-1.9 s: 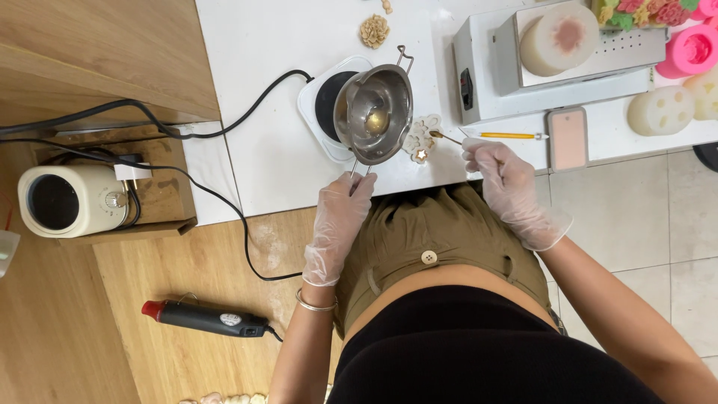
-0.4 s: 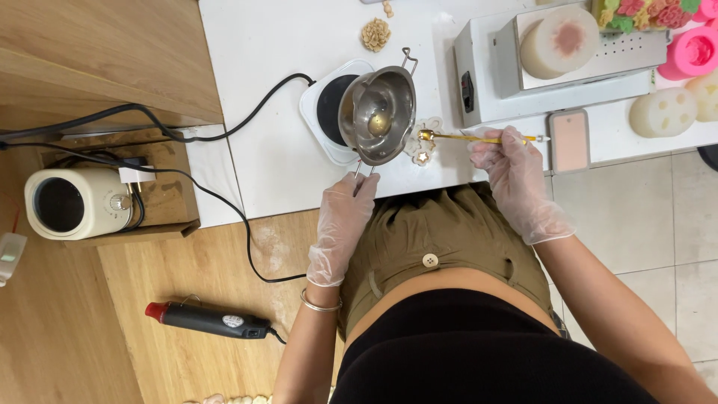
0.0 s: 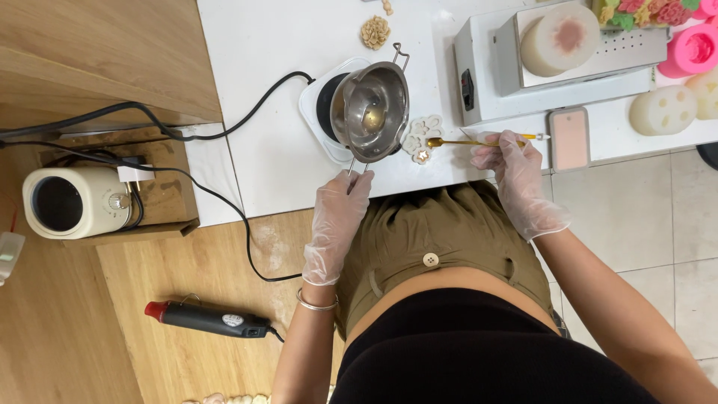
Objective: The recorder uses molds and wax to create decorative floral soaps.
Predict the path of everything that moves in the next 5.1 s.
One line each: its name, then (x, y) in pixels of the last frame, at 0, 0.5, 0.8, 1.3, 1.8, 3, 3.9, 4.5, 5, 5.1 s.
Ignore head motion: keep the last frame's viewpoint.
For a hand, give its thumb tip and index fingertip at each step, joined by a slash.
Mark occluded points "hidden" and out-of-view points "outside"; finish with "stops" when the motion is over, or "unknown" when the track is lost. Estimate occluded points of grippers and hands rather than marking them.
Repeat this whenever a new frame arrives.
stainless steel melting pot: (370, 112) (374, 114) (377, 113) (387, 112) (398, 115) (376, 115) (385, 113) (376, 113) stops
small gold long-handled spoon: (467, 143) (463, 146) (468, 131) (440, 119) (437, 130) (455, 149) (436, 123) (467, 136) (469, 146) (463, 149)
left hand: (371, 175)/(363, 187) (373, 176)/(365, 189) (374, 175)/(365, 187) (381, 176)/(371, 185) (387, 178)/(374, 187) (372, 176)/(364, 189) (377, 177)/(365, 188) (371, 174)/(361, 185) stops
right hand: (508, 132)/(491, 140) (486, 142)/(472, 147) (503, 132)/(483, 134) (476, 114)/(455, 119) (478, 121)/(459, 128) (474, 154)/(463, 154) (466, 115)/(448, 120) (514, 128)/(492, 135) (496, 142)/(481, 146) (486, 148)/(472, 150)

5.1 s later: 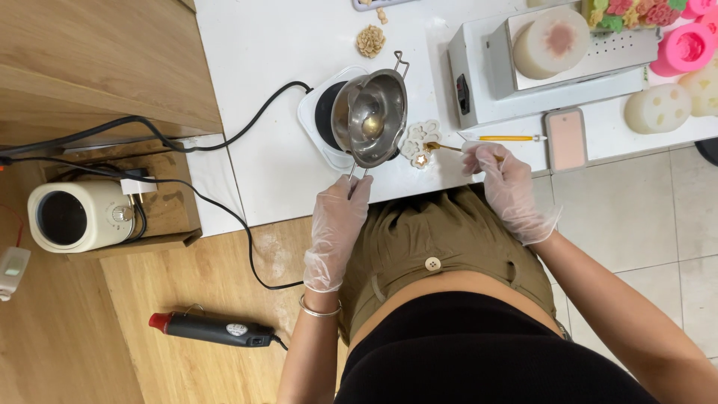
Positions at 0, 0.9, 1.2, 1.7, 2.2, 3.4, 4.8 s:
stainless steel melting pot: (370, 118) (384, 116) (385, 116) (384, 116) (356, 110) (381, 114) (383, 108)
small gold long-handled spoon: (461, 150) (435, 126) (436, 127) (428, 135) (457, 135) (442, 124) (445, 128)
right hand: (484, 149)/(470, 152) (470, 121)/(451, 125) (470, 121)/(452, 124) (467, 127)/(449, 132) (499, 127)/(479, 133) (480, 118)/(460, 122) (486, 121)/(465, 126)

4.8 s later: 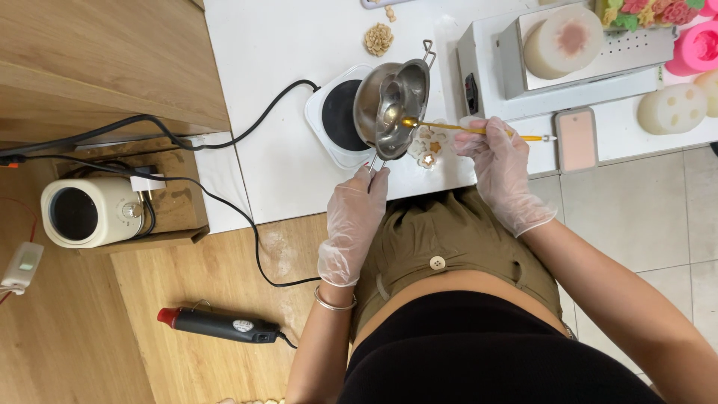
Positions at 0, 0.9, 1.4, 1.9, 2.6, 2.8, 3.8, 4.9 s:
stainless steel melting pot: (392, 108) (369, 109) (384, 112) (399, 111) (408, 114) (398, 111) (369, 111) (399, 102)
left hand: (383, 173)/(372, 180) (369, 174)/(359, 190) (380, 176)/(370, 184) (389, 177)/(378, 189) (395, 179)/(382, 192) (387, 175)/(376, 188) (367, 174)/(358, 186) (389, 172)/(377, 176)
right hand: (495, 121)/(474, 125) (483, 141)/(470, 144) (492, 130)/(472, 128) (486, 119)/(467, 123) (489, 125)/(469, 131) (498, 125)/(478, 131) (474, 149)/(465, 149) (485, 117)/(467, 119)

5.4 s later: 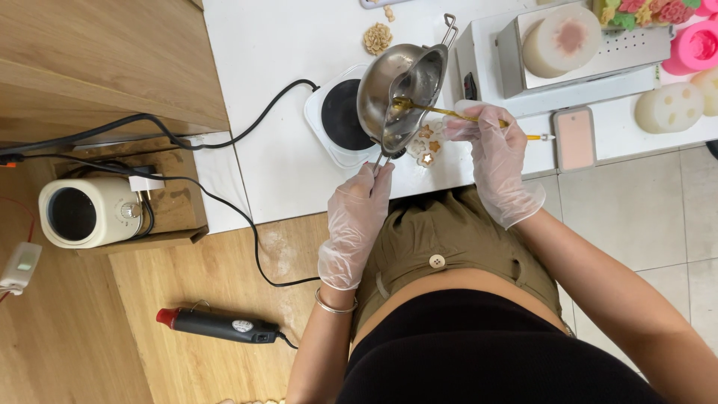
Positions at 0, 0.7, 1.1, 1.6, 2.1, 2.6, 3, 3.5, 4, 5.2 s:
stainless steel melting pot: (401, 97) (379, 99) (359, 99) (359, 102) (373, 98) (391, 94) (397, 100) (394, 101) (352, 101) (387, 95)
small gold long-handled spoon: (450, 113) (461, 124) (473, 134) (458, 140) (460, 117) (446, 114) (446, 123) (446, 127) (476, 132) (450, 112)
left hand: (388, 170)/(375, 181) (374, 165)/(365, 174) (361, 165)/(352, 178) (362, 167)/(352, 179) (370, 166)/(363, 175) (383, 167)/(375, 172) (390, 171)/(378, 177) (387, 170)/(376, 177) (356, 167)/(350, 179) (380, 169)/(372, 175)
right hand: (489, 109)/(470, 112) (502, 116)/(481, 121) (509, 125)/(491, 130) (481, 142)/(470, 143) (499, 116)/(479, 119) (483, 113)/(464, 115) (482, 119)/(465, 121) (485, 119)/(467, 125) (513, 122)/(493, 129) (491, 108)/(470, 111)

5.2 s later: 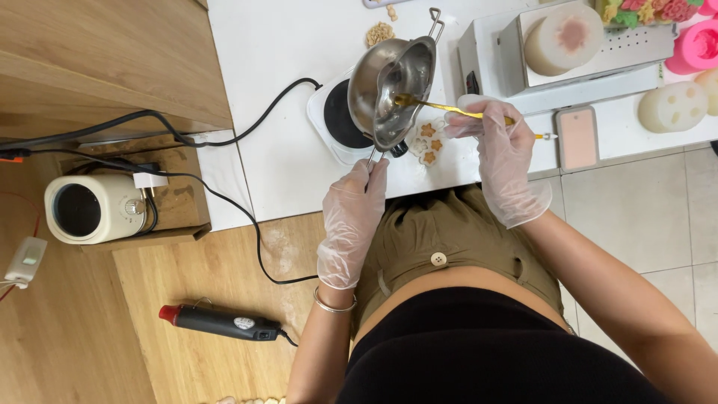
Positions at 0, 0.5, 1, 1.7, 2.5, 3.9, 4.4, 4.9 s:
stainless steel melting pot: (390, 91) (407, 94) (409, 96) (362, 90) (373, 93) (400, 98) (369, 95) (351, 98)
small gold long-handled spoon: (453, 109) (454, 120) (455, 124) (476, 135) (460, 140) (443, 124) (482, 125) (466, 141)
left hand: (383, 165)/(375, 171) (397, 164)/(386, 176) (398, 164)/(388, 175) (365, 159)/(358, 172) (372, 162)/(363, 175) (389, 165)/(379, 177) (367, 162)/(358, 170) (352, 165)/(345, 177)
right hand: (494, 105)/(473, 108) (489, 118)/(473, 120) (495, 118)/(476, 122) (505, 129)/(491, 134) (470, 160)/(472, 156) (477, 118)/(461, 121) (523, 121)/(502, 126) (490, 136)/(478, 141)

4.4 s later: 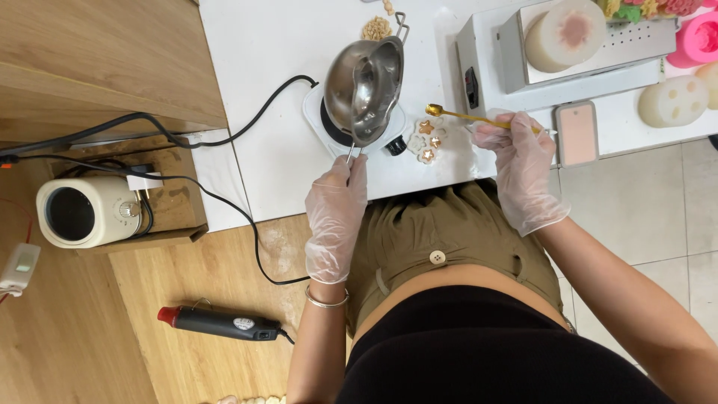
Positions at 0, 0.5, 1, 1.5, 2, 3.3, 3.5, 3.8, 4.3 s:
stainless steel melting pot: (363, 90) (345, 94) (349, 95) (348, 96) (351, 97) (388, 93) (391, 92) (368, 90) (348, 94)
small gold long-handled spoon: (479, 119) (463, 135) (450, 141) (447, 147) (456, 142) (436, 124) (437, 124) (475, 116) (467, 135)
left hand: (362, 159)/(353, 166) (348, 162)/(341, 174) (349, 164)/(341, 171) (350, 164)/(342, 173) (350, 164)/(344, 175) (375, 162)/(365, 173) (376, 161)/(367, 172) (360, 158)/(351, 168) (345, 162)/(338, 170)
right hand: (520, 114)/(500, 120) (487, 130)/(475, 135) (465, 162)/(467, 158) (461, 168)/(460, 163) (468, 165)/(468, 159) (467, 119)/(447, 121) (472, 118)/(452, 123) (514, 114)/(493, 118) (489, 138)/(476, 138)

